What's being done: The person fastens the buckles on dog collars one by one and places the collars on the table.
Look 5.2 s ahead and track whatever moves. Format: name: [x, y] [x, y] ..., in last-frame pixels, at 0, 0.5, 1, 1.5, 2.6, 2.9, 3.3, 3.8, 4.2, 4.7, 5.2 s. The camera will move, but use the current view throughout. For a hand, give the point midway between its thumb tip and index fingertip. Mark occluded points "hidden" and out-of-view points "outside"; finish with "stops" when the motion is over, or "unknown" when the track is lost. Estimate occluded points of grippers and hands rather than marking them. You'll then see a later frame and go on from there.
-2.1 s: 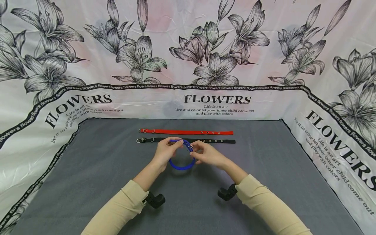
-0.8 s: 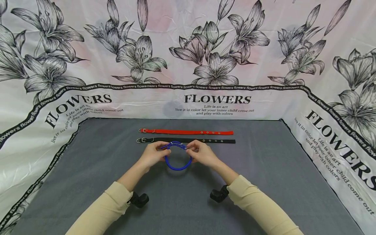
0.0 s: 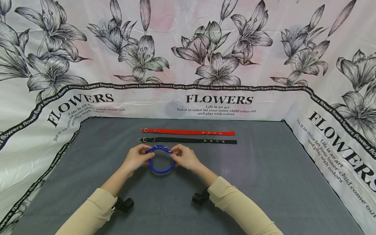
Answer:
blue dog collar: [161, 159] [150, 162] [141, 163] [138, 164] [141, 164] stops
left hand: [157, 151] [146, 153] [138, 155] [135, 156] [142, 139] [150, 136] [155, 136] [156, 135] [158, 138] stops
right hand: [174, 153] [163, 156] [155, 156] [152, 158] [183, 142] [195, 139] [210, 136] [223, 138] [225, 140] stops

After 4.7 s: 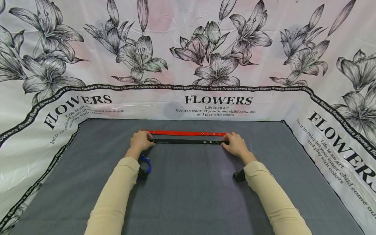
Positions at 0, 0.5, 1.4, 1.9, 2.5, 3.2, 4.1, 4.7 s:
black dog collar: [187, 142] [187, 142] [185, 140] [184, 138] [181, 138] [181, 144] [179, 157] [178, 161]
left hand: [157, 141] [156, 141] [152, 137] [147, 137] [144, 135] [145, 130] [153, 127] [159, 129]
right hand: [226, 142] [226, 143] [225, 140] [227, 138] [223, 140] [220, 130] [208, 130] [203, 134]

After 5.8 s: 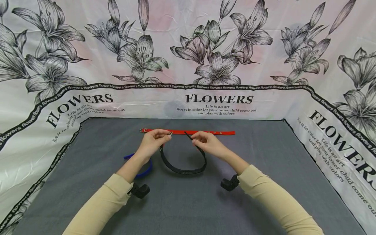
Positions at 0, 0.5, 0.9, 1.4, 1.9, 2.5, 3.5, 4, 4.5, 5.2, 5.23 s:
left hand: [174, 134] [180, 135] [182, 136] [184, 137] [185, 139] [185, 138] [183, 136] [184, 137] [187, 143] [186, 140] [186, 140]

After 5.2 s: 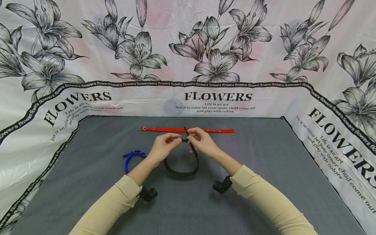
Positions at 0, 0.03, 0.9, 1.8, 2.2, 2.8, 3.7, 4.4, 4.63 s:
left hand: [185, 138] [185, 138] [186, 137] [185, 137] [182, 134] [176, 129] [178, 130] [185, 139] [186, 141]

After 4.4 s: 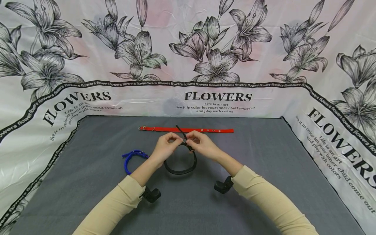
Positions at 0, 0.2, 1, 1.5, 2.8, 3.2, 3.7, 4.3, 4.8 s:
right hand: [188, 140] [188, 139] [188, 141] [192, 136] [193, 137] [192, 132] [193, 135] [192, 139] [191, 139]

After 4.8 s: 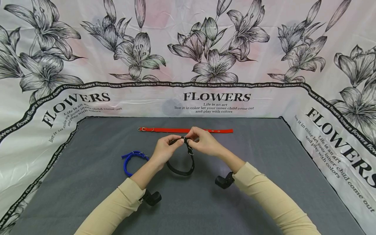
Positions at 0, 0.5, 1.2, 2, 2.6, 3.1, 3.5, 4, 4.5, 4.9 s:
left hand: [186, 138] [185, 137] [183, 137] [177, 136] [174, 145] [173, 150] [175, 154] [177, 154] [174, 150] [168, 137]
right hand: [190, 140] [190, 138] [189, 139] [193, 142] [194, 144] [193, 148] [195, 151] [197, 152] [202, 144] [210, 135]

